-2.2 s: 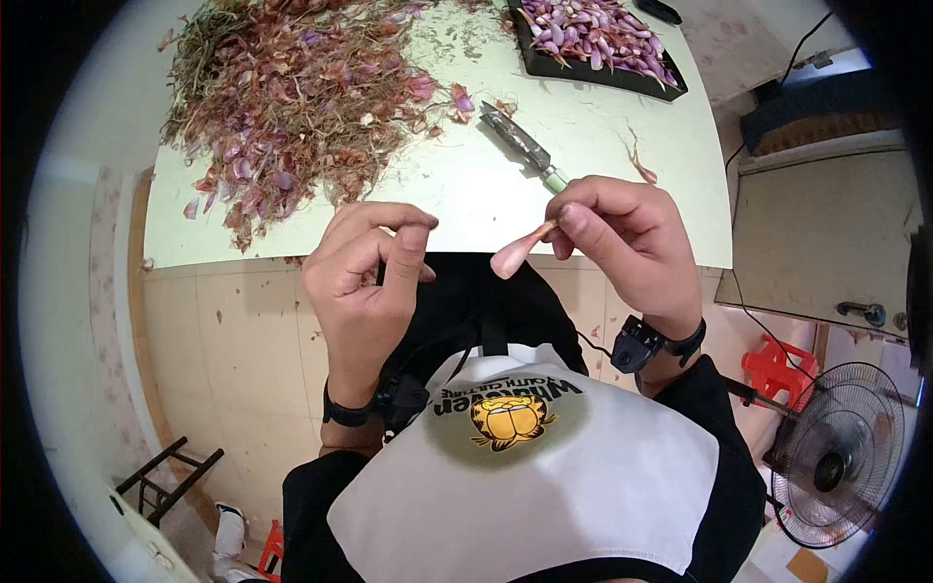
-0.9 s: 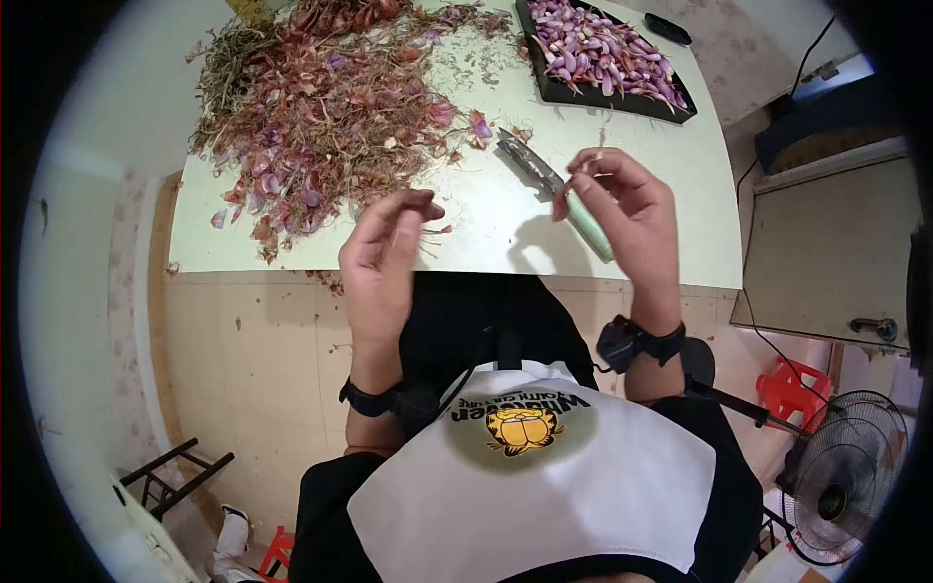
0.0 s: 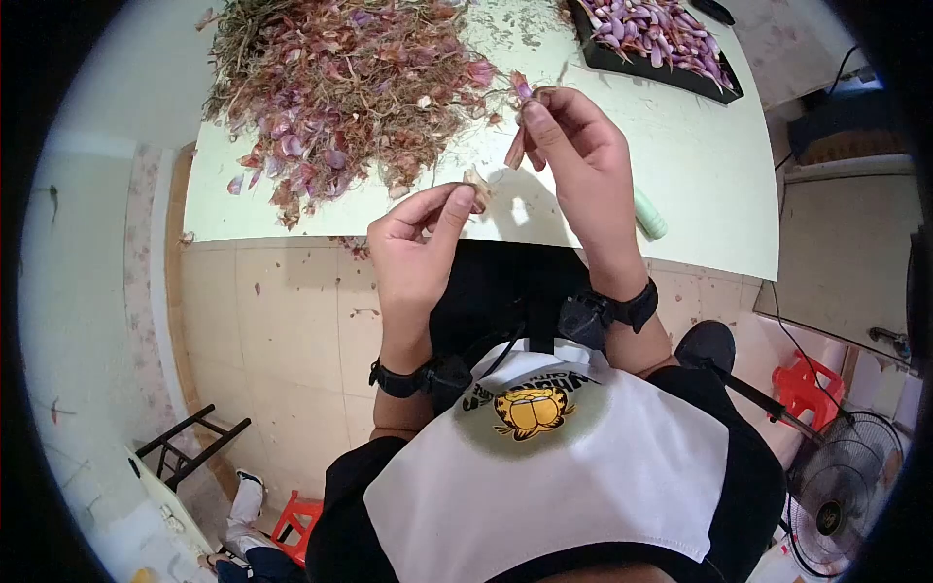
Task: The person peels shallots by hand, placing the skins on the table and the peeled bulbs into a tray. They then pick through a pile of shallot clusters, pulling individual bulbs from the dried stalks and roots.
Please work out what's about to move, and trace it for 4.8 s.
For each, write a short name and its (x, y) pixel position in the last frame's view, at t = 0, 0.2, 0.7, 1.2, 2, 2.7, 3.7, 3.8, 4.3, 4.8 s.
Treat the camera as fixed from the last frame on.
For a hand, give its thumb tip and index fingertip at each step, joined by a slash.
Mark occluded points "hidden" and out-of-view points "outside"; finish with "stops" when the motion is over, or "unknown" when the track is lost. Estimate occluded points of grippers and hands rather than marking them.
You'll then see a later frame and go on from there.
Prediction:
small slender shallot: (477, 191) (474, 200) (484, 210) (449, 187) (441, 168) (433, 156) (428, 159) (427, 157) (434, 165) (437, 165)
left hand: (466, 193)/(472, 188) (419, 163)/(397, 149) (475, 207)/(484, 210) (449, 195)/(453, 186) (439, 184)/(429, 185) (446, 166)/(441, 152) (428, 171)/(428, 151) (428, 169)/(428, 152) (455, 178)/(432, 150) (448, 178)/(448, 160)
right hand: (530, 109)/(522, 113) (497, 115)/(495, 115) (521, 83)/(511, 92) (468, 196)/(472, 188) (474, 167)/(475, 154) (469, 147)/(474, 135) (475, 153)/(477, 140) (482, 142)/(484, 131) (461, 165)/(462, 144) (461, 169)/(456, 153)

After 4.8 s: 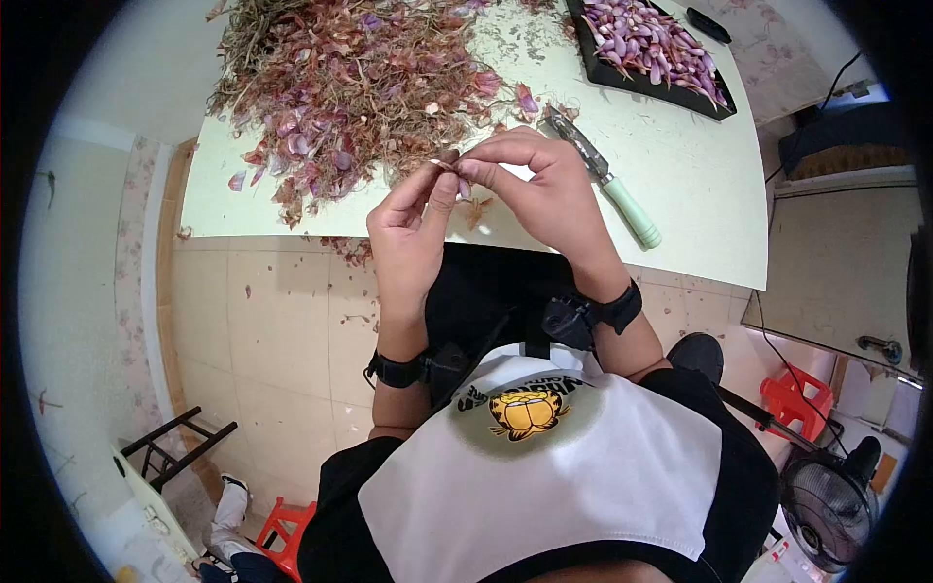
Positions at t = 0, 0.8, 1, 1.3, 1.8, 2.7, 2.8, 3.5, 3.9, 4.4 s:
small slender shallot: (450, 168) (450, 158) (455, 165) (570, 74) hidden hidden hidden hidden hidden hidden
left hand: (459, 181)/(458, 165) (449, 169)/(437, 157) (462, 177)/(451, 165) (486, 168)/(464, 131) (430, 131)/(404, 92) outside outside (372, 25)/(362, 21) (369, 45)/(349, 55) outside
right hand: (472, 173)/(467, 157) (476, 144)/(481, 117) (465, 164)/(470, 154) (593, 72)/(591, 65) (720, 49)/(727, 7) unknown

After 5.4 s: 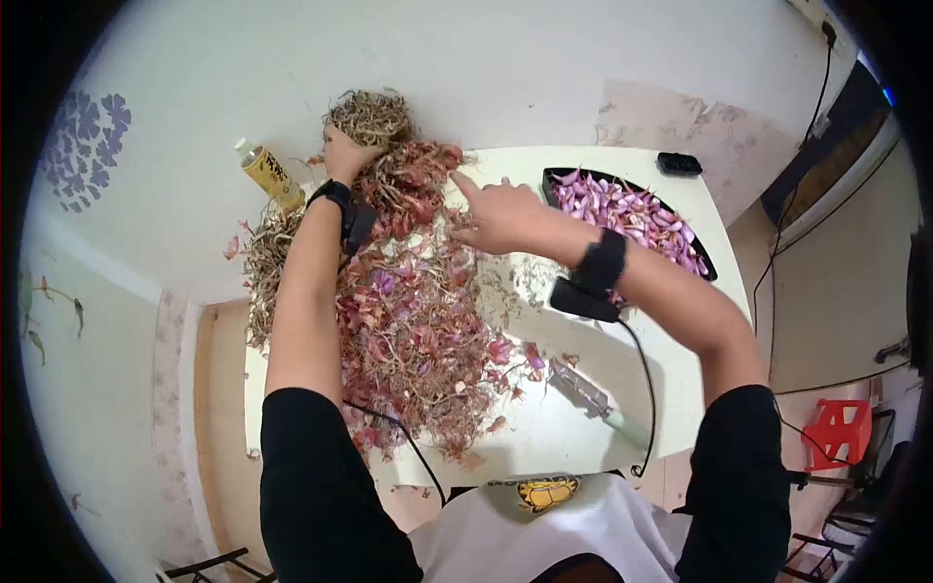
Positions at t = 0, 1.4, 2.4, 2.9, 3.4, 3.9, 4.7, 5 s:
green-handled knife: (608, 414) (708, 370) stops
large shallot bundle with dried stalks: (389, 153) (299, 71) (422, 165) (422, 156) (434, 173) (467, 195) (436, 161) (428, 172)
unpeeled shallot cluster: hidden hidden hidden hidden hidden (536, 304) (613, 380) (628, 424)
left hand: (383, 146)/(329, 125) (278, 26)/outside (407, 123)/(332, 65) (416, 122)/(353, 101) (419, 139)/(372, 119) (447, 151)/(378, 132) (414, 120)/(368, 99) (372, 120)/(364, 106)
right hand: (466, 236)/(463, 172) (707, 386)/(721, 368) (464, 289)/(508, 197) (467, 242)/(491, 192) (487, 256)/(501, 234) (529, 298)/(540, 279) (606, 377)/(621, 363) (583, 389)/(606, 310)

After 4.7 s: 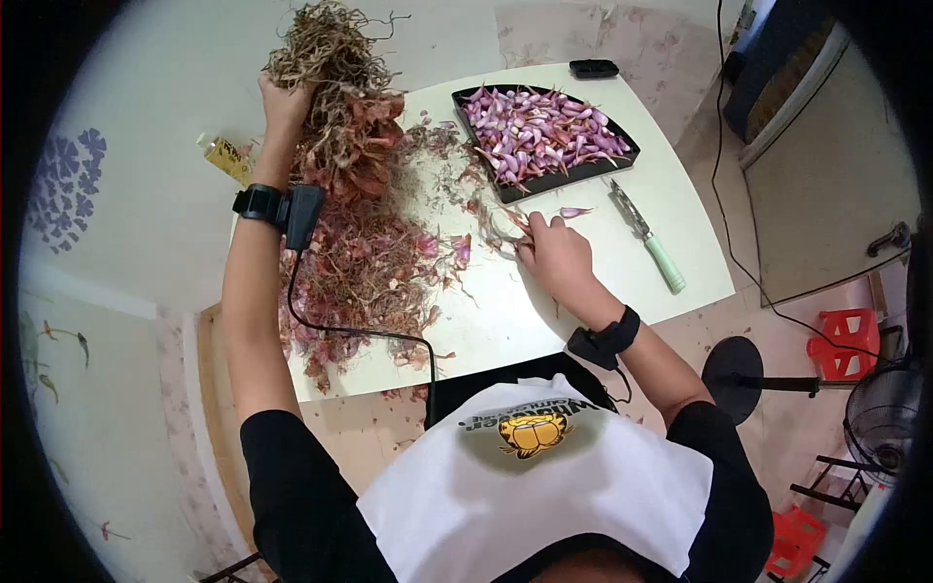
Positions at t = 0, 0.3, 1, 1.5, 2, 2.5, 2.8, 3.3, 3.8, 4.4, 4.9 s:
large shallot bundle with dried stalks: (341, 99) (325, 101) (331, 92) (372, 122) (370, 124) (360, 109) (347, 96) (341, 98) (357, 99) (389, 84) (333, 84)
unpeeled shallot cluster: (525, 240) (536, 268) (536, 268) (536, 268) (536, 268) hidden hidden hidden hidden hidden hidden
unpeeled shallot cluster: hidden hidden hidden hidden (459, 181) (500, 230) (512, 227) (512, 227) hidden hidden hidden
unpeeled shallot cluster: hidden hidden hidden hidden hidden hidden hidden hidden (414, 181) (466, 212) (502, 232)
left hand: (316, 72)/(285, 69) (278, 75)/(274, 69) (312, 73)/(296, 63) (341, 150)/(339, 135) (345, 137)/(335, 134) (310, 84)/(319, 93) (307, 67)/(324, 78) (284, 61)/(324, 71) (325, 82)/(326, 73) (374, 76)/(355, 58) (306, 58)/(292, 49)
right hand: (526, 247)/(539, 231) (468, 229)/(476, 158) (363, 142)/(381, 100) (401, 160)/(413, 149) (471, 190)/(479, 181) (489, 240)/(509, 192) (404, 169)/(435, 78) (373, 179)/(375, 123) (372, 150)/(400, 133) (442, 175)/(462, 167) (491, 230)/(508, 194)

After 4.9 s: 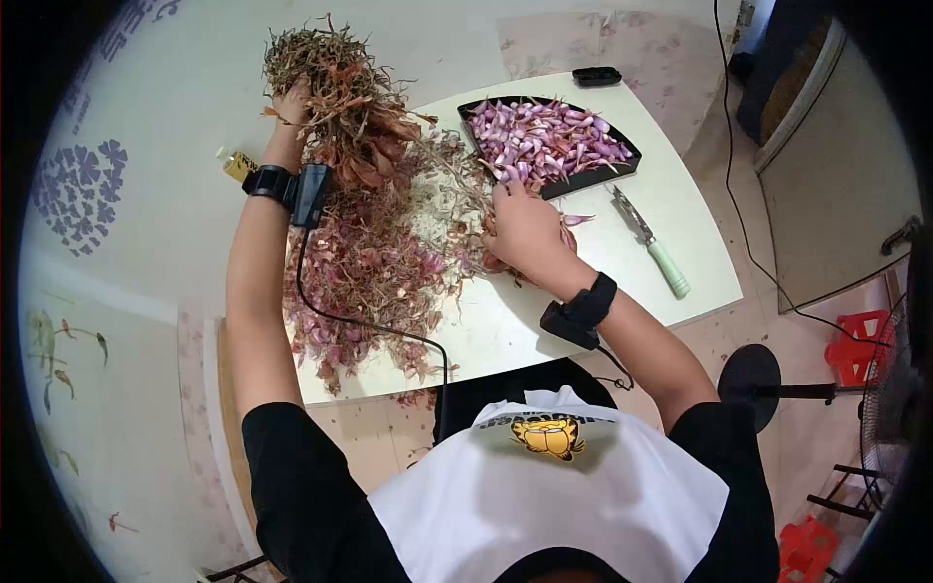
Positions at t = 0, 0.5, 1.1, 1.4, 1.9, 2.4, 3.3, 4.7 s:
large shallot bundle with dried stalks: (341, 102) (341, 90) (360, 81) (359, 83) (387, 93) (354, 98) (366, 82) (358, 79)
unpeeled shallot cluster: (503, 240) (552, 235) (552, 235) (552, 235) (552, 235) (552, 235) hidden hidden
unpeeled shallot cluster: hidden hidden hidden hidden hidden (472, 249) (472, 306) (472, 306)
left hand: (313, 78)/(301, 68) (291, 58)/(303, 59) (331, 104)/(331, 59) (327, 65)/(325, 59) (372, 86)/(368, 74) (341, 86)/(344, 74) (372, 90)/(341, 46) (350, 69)/(331, 59)
right hand: (490, 238)/(507, 204) (408, 197)/(441, 105) (350, 148)/(405, 88) (362, 157)/(385, 127) (413, 169)/(425, 157) (458, 219)/(472, 200) (365, 161)/(366, 107) (387, 153)/(400, 140)

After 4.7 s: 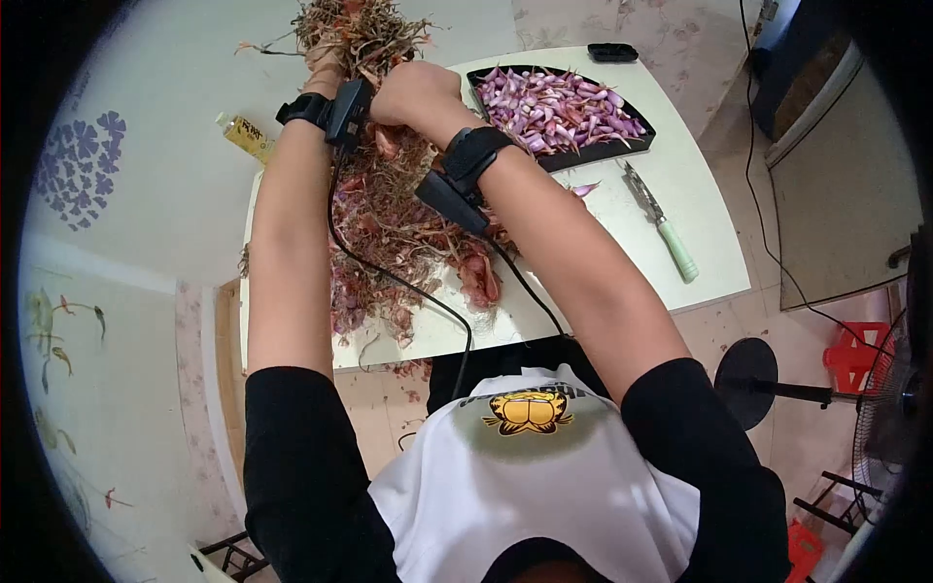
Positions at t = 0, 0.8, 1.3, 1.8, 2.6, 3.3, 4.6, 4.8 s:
large shallot bundle with dried stalks: (364, 41) (422, 28) (311, 68) (211, 27) (368, 98) stops
unpeeled shallot cluster: hidden (429, 124) (462, 215) (491, 230) (487, 232) (501, 228) stops
left hand: (356, 31)/(337, 22) (387, 6)/(374, 6) (282, 54)/(277, 56) (190, 2)/outside (305, 139)/(290, 141) (321, 121)/(320, 111) (247, 144)/(248, 120) (297, 108)/(297, 76)
right hand: (391, 113)/(405, 102) (432, 94)/(446, 83) (459, 181)/(485, 176) (489, 194)/(506, 187) (491, 190)/(505, 177) (398, 93)/(413, 45) (358, 67)/(351, 46) (299, 94)/(311, 89)

